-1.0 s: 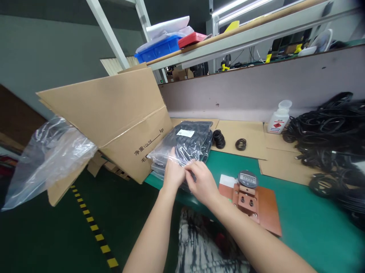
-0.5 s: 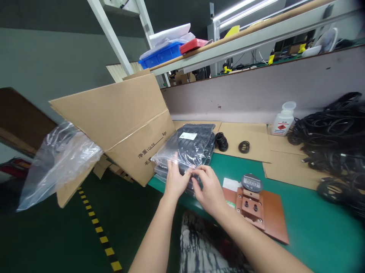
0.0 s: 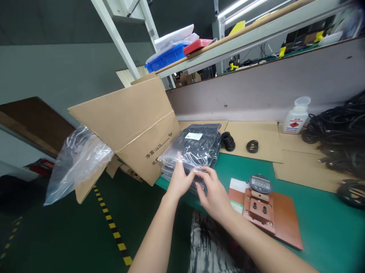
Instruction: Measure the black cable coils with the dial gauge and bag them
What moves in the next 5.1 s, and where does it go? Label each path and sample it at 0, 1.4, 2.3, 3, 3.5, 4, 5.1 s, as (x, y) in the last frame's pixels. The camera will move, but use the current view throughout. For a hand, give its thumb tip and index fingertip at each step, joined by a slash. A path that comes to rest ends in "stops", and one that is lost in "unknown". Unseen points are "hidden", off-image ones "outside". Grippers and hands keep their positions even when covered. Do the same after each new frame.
short stack of black coils: (253, 146) (253, 146) (253, 146) (253, 146) (253, 146) (251, 145) (161, 181)
labelled clear zip bag of black coils: (193, 146) (192, 146) (192, 146) (191, 146) (189, 148) (185, 151) (179, 155)
left hand: (196, 167)/(182, 151) (184, 163)/(185, 153) (184, 164)/(183, 152) (183, 164)/(180, 152) (183, 166)/(178, 154) (186, 166)/(182, 153) (165, 179)/(171, 174)
right hand: (200, 183)/(195, 174) (197, 184)/(194, 177) (197, 186)/(195, 178) (197, 195)/(194, 185) (240, 142)/(242, 135) (245, 145)/(248, 141) (174, 210)/(174, 193)

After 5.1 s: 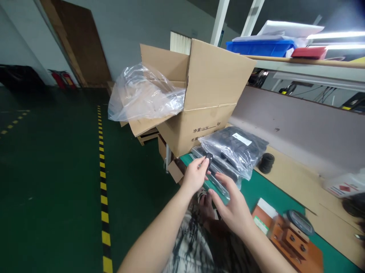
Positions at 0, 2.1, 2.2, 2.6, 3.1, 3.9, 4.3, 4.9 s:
tall stack of black coils: (266, 163) (266, 163) (266, 163) (266, 160) (271, 163) (278, 168) (294, 176) (315, 191)
left hand: (209, 160)/(211, 158) (221, 153)/(223, 141) (221, 153)/(222, 141) (220, 151)/(221, 140) (221, 154)/(227, 144) (219, 152)/(224, 143) (219, 153)/(226, 145) (222, 156)/(223, 144)

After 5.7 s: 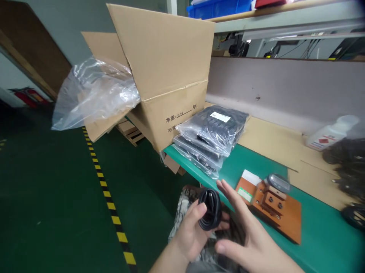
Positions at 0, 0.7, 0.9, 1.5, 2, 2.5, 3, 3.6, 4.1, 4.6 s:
tall stack of black coils: (210, 209) (216, 210) (213, 207) (205, 200) (214, 206) (219, 209) (221, 209) (218, 208) (219, 194) (208, 177)
left hand: (206, 204)/(218, 202) (207, 202)/(216, 200) (206, 202)/(214, 198) (209, 202)/(208, 188) (215, 216)/(211, 188) (220, 221)/(213, 190) (225, 227)/(206, 188) (221, 218)/(212, 191) (222, 204)/(215, 176) (209, 182)/(202, 164)
right hand: (214, 244)/(221, 184) (236, 218)/(234, 184) (211, 217)/(212, 193) (210, 212)/(207, 187) (214, 188)/(207, 182) (219, 193)/(212, 186) (224, 191)/(215, 183) (219, 190)/(212, 184) (220, 173)/(212, 172) (219, 161)/(209, 158)

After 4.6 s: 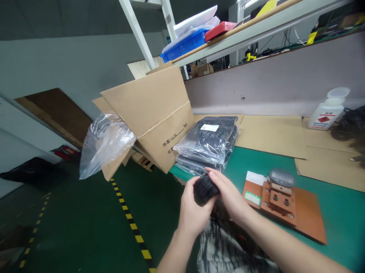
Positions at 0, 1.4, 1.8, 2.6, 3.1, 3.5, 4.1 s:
tall stack of black coils: (206, 189) (181, 149) (182, 153) (183, 155) (183, 157) (183, 153) hidden
left hand: (211, 193)/(200, 177) (187, 149)/(177, 144) (188, 153)/(178, 147) (180, 154)/(177, 149) (178, 154)/(179, 151) (178, 154)/(179, 148) (178, 152)/(175, 147)
right hand: (211, 172)/(205, 170) (186, 149)/(188, 144) (188, 153)/(190, 149) (190, 151)/(191, 157) stops

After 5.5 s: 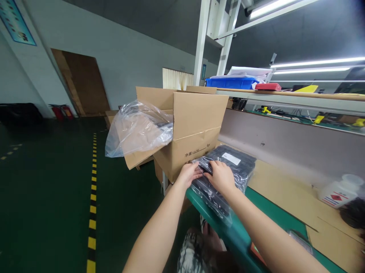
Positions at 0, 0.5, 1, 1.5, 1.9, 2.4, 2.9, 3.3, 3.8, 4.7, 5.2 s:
labelled clear zip bag of black coils: (229, 166) (230, 166) (229, 166) (230, 167) (229, 166) (228, 167) (229, 167) (229, 167) (232, 172) stops
left hand: (200, 161)/(201, 162) (199, 159)/(200, 160) (199, 158)/(200, 158) (198, 158)/(199, 158) (197, 158)/(199, 160) (201, 158)/(201, 159) (197, 159)/(197, 161) (197, 158)/(196, 158) (198, 162)/(200, 169) (193, 164)/(192, 175) (199, 167)/(196, 178)
right hand: (206, 170)/(211, 165) (199, 164)/(200, 157) (199, 164)/(199, 159) (198, 172)/(196, 165) (214, 179)/(206, 171) (217, 191)/(205, 182) (245, 192)/(239, 200) (241, 191)/(236, 195) (246, 196)/(238, 205) (249, 205)/(247, 222) (246, 201)/(242, 217)

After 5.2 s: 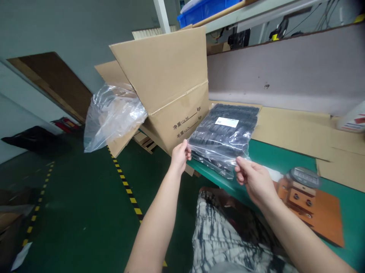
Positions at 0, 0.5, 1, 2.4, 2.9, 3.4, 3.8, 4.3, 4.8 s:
left hand: (188, 137)/(188, 148) (196, 138)/(197, 149) (199, 141)/(199, 149) (206, 147)/(203, 156) unknown
right hand: (237, 156)/(237, 171) (230, 155)/(230, 165) (227, 155)/(225, 161) (207, 149)/(204, 160) (204, 149)/(203, 159) (204, 150)/(206, 163) (209, 153)/(207, 160) (228, 171)/(224, 176) (227, 170)/(223, 176)

